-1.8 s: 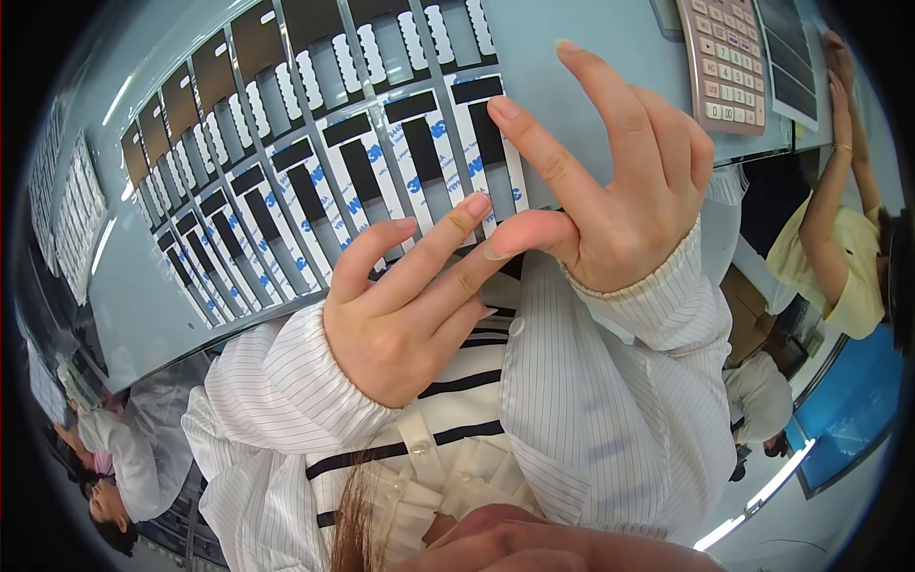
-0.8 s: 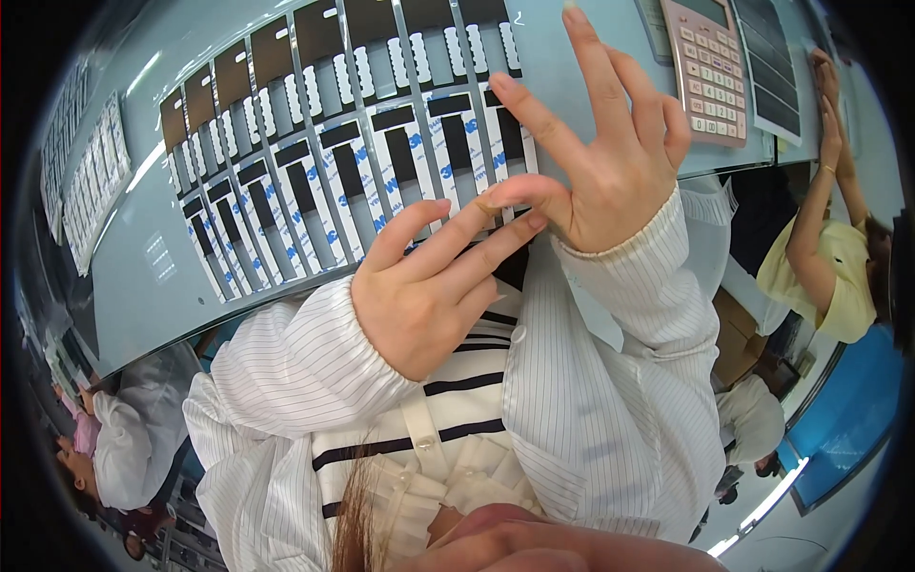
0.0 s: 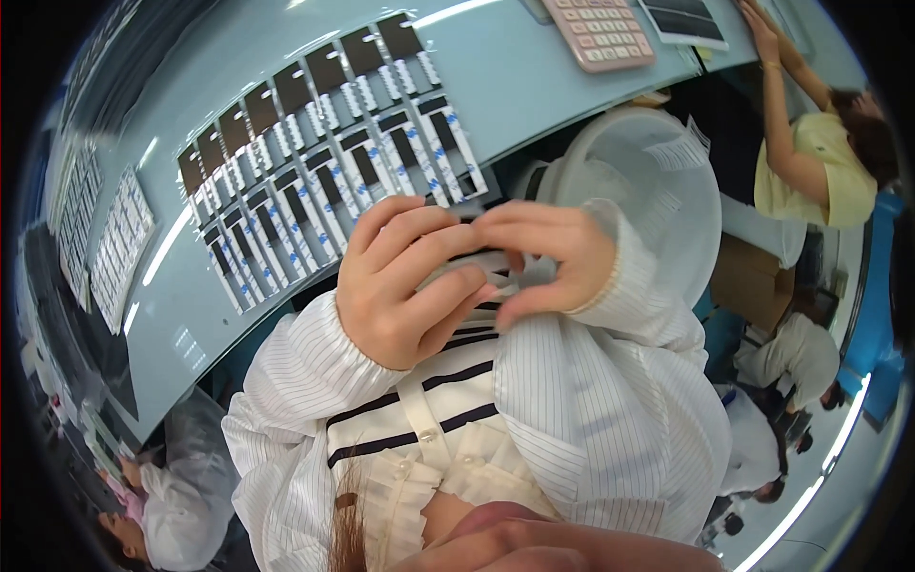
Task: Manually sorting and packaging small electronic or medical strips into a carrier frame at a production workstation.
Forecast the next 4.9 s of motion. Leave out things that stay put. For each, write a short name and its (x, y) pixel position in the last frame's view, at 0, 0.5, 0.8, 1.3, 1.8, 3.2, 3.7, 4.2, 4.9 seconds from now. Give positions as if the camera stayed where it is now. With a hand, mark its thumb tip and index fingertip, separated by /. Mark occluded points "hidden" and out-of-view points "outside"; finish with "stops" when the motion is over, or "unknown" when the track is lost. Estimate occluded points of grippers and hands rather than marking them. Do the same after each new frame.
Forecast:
clear carrier sheet with two rows of black parts: (317, 154) (317, 154) (317, 154) (317, 154) (305, 168) (273, 177) stops
empty white slotted backing liner: (493, 267) (630, 200) hidden hidden hidden hidden hidden hidden hidden
white sheet of blue-printed 3M adhesive frames: (122, 246) (122, 246) (122, 246) (122, 246) (122, 246) (118, 265) (252, 271) (311, 276) (296, 292)
left hand: (476, 287)/(467, 274) (387, 317)/(392, 278) (167, 323)/(163, 269) (143, 307)/(166, 247) (221, 256)/(203, 215) (107, 281)/(91, 273) (319, 297)/(280, 265) (310, 242)/(292, 241) (311, 266)/(297, 267)
right hand: (497, 299)/(483, 247) (650, 180)/(651, 177) (660, 166)/(630, 124) (468, 89)/(472, 63) (453, 106)/(452, 98) (405, 111)/(371, 70) (325, 195)/(312, 195) (350, 203)/(333, 193) (339, 225)/(331, 226)

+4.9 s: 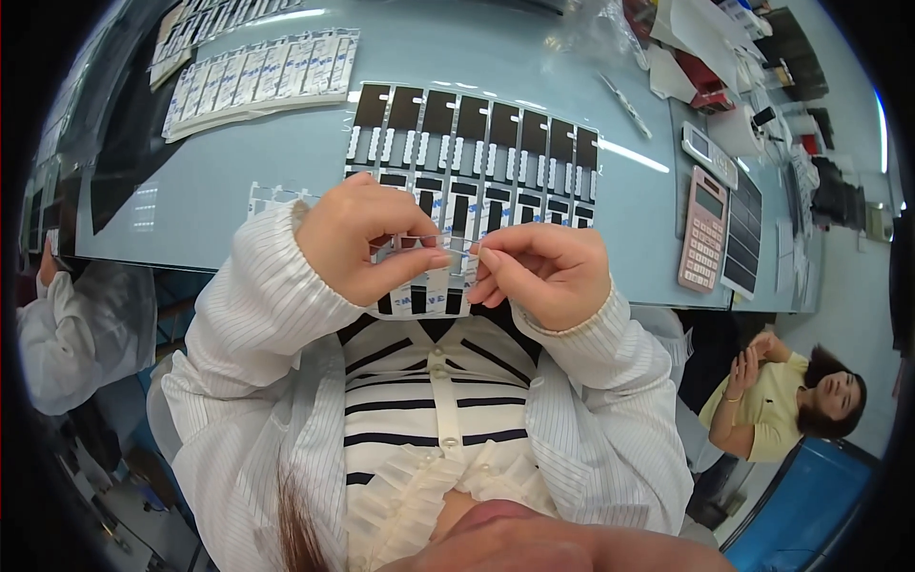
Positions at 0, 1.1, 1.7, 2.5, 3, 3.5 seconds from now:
white sheet of blue-printed 3M adhesive frames: (400, 275) (392, 292) (385, 304) (328, 276) (328, 240) (317, 247)
white 3M adhesive frame strip: (460, 275) (445, 295) (445, 309) (385, 276) (382, 245) (491, 135)
left hand: (437, 267)/(421, 257) (417, 283)/(400, 270) (418, 299)/(422, 281) (366, 270)/(371, 248) (351, 223)/(373, 173) (323, 205)/(327, 202)
right hand: (487, 257)/(474, 252) (477, 275)/(463, 270) (438, 278)/(425, 281) (427, 264)/(422, 244) (446, 294)/(426, 284) (531, 110)/(529, 102)

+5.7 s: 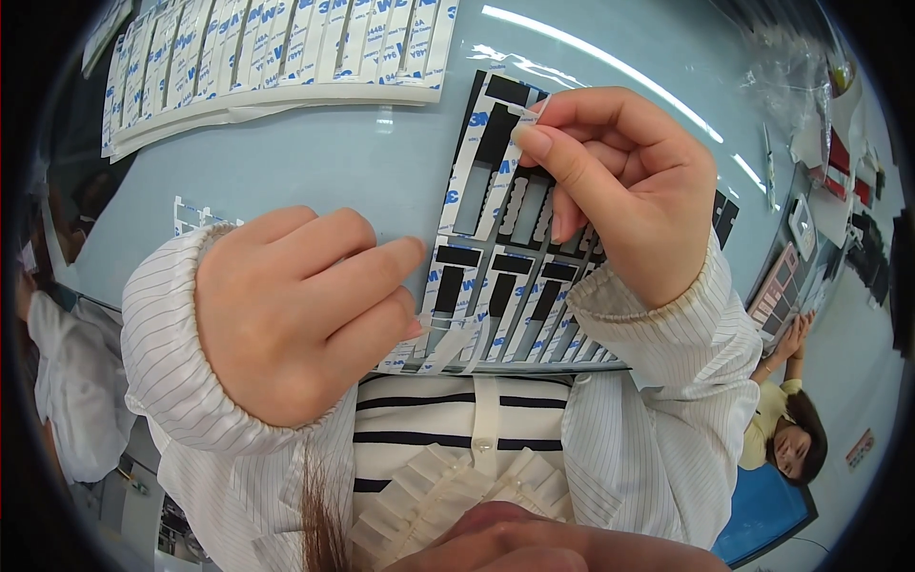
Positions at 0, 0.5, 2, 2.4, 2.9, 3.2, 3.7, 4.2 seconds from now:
white sheet of blue-printed 3M adhesive frames: (409, 350) (411, 352) (406, 341) (407, 336) (406, 321) (400, 311) stops
left hand: (372, 333)/(373, 300) (376, 328)/(369, 302) (384, 304)/(366, 291) (387, 300)/(374, 283) (379, 286)/(360, 278) (386, 266)/(362, 260) (377, 266)/(359, 253) (377, 267)/(361, 260)
right hand: (532, 142)/(529, 116) (530, 144)/(527, 119) (537, 152)/(533, 124) (535, 137)/(532, 118) (528, 135)/(525, 114) (527, 135)/(527, 112) (559, 141)/(564, 80) (520, 212)/(519, 141)

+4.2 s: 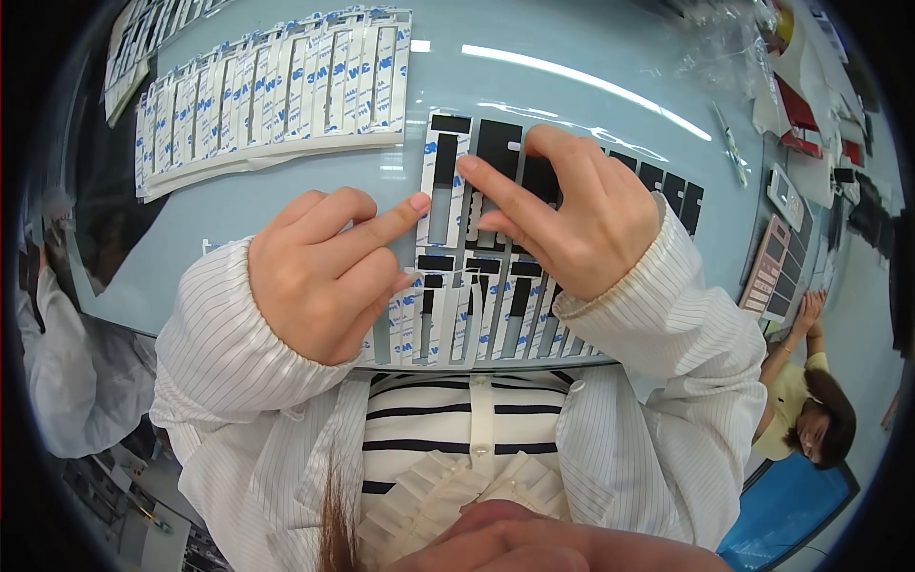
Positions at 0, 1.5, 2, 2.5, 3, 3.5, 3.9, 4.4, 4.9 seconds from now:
white sheet of blue-printed 3M adhesive frames: (397, 323) (408, 303) (406, 290) (394, 293) (418, 275) (427, 264) (421, 294) (403, 395) (372, 386)
left hand: (377, 285)/(362, 277) (434, 242)/(406, 223) (430, 220)/(414, 212) (419, 239)/(414, 221) (429, 228)/(410, 218) (441, 221)/(425, 207) (439, 249)/(423, 233) (419, 367)/(405, 361) (371, 346)/(361, 346)
right hand: (493, 225)/(480, 164) (481, 170)/(467, 86) (489, 217)/(488, 114) (476, 221)/(461, 129) (487, 218)/(443, 139) (490, 214)/(456, 109) (483, 233)/(453, 126) (461, 254)/(429, 159) (461, 274)/(419, 191)

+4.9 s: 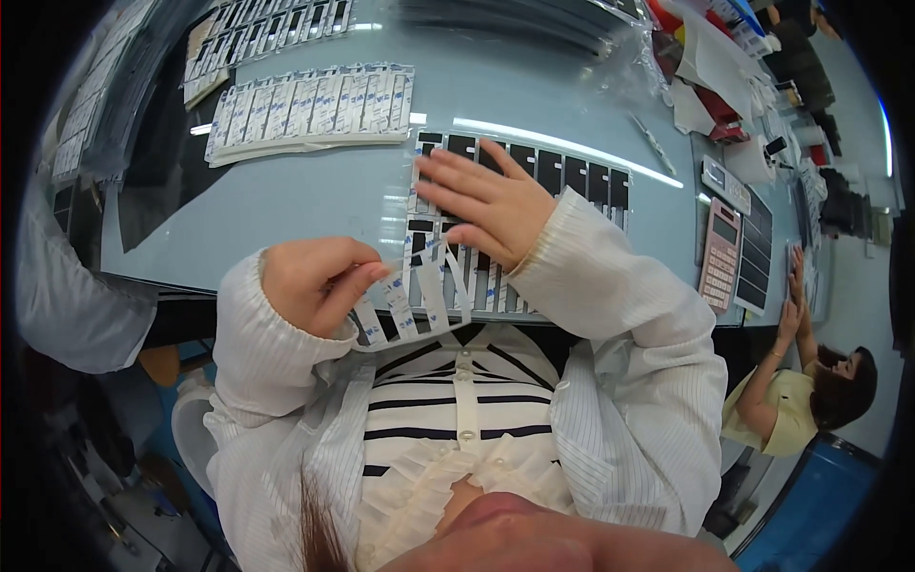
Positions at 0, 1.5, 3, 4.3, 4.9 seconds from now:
white sheet of blue-printed 3M adhesive frames: (375, 307) (391, 295) (415, 293) (429, 285) (432, 283)
white 3M adhesive frame strip: hidden (456, 290) (479, 186) (463, 192) (461, 185)
left hand: (379, 269)/(371, 271) (408, 277)/(419, 257) (423, 279)/(405, 258) (426, 287)/(390, 259) (431, 284)/(389, 260)
right hand: (449, 241)/(421, 182) (459, 245)/(445, 240) (506, 159)/(497, 153) (485, 171)/(479, 162) (484, 171)/(478, 162)

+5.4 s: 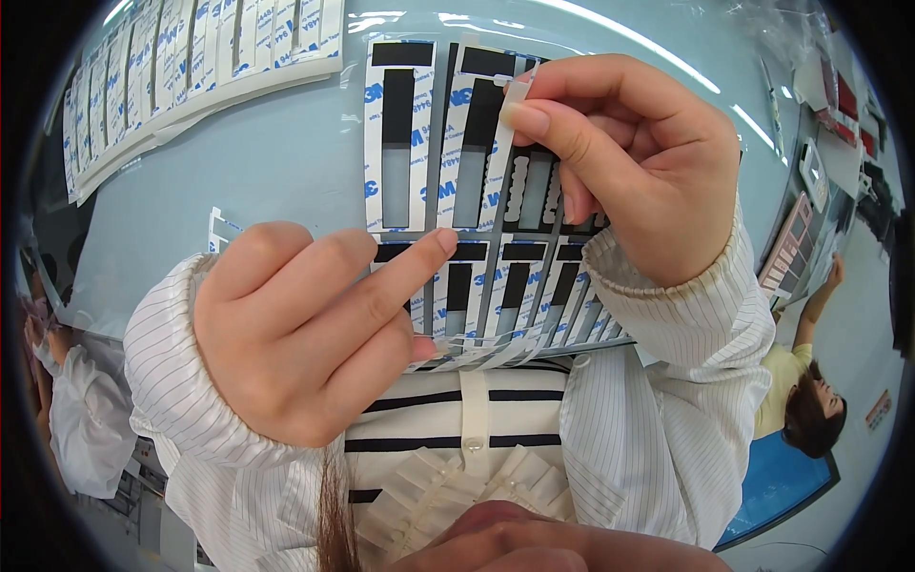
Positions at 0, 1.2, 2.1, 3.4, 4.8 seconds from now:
white sheet of blue-printed 3M adhesive frames: (429, 355) (421, 357) (412, 343) (416, 337) (421, 338)
left hand: (423, 337)/(347, 330) (425, 314)/(355, 329) (391, 311)/(346, 306) (393, 297)/(342, 295) (386, 291)/(357, 289)

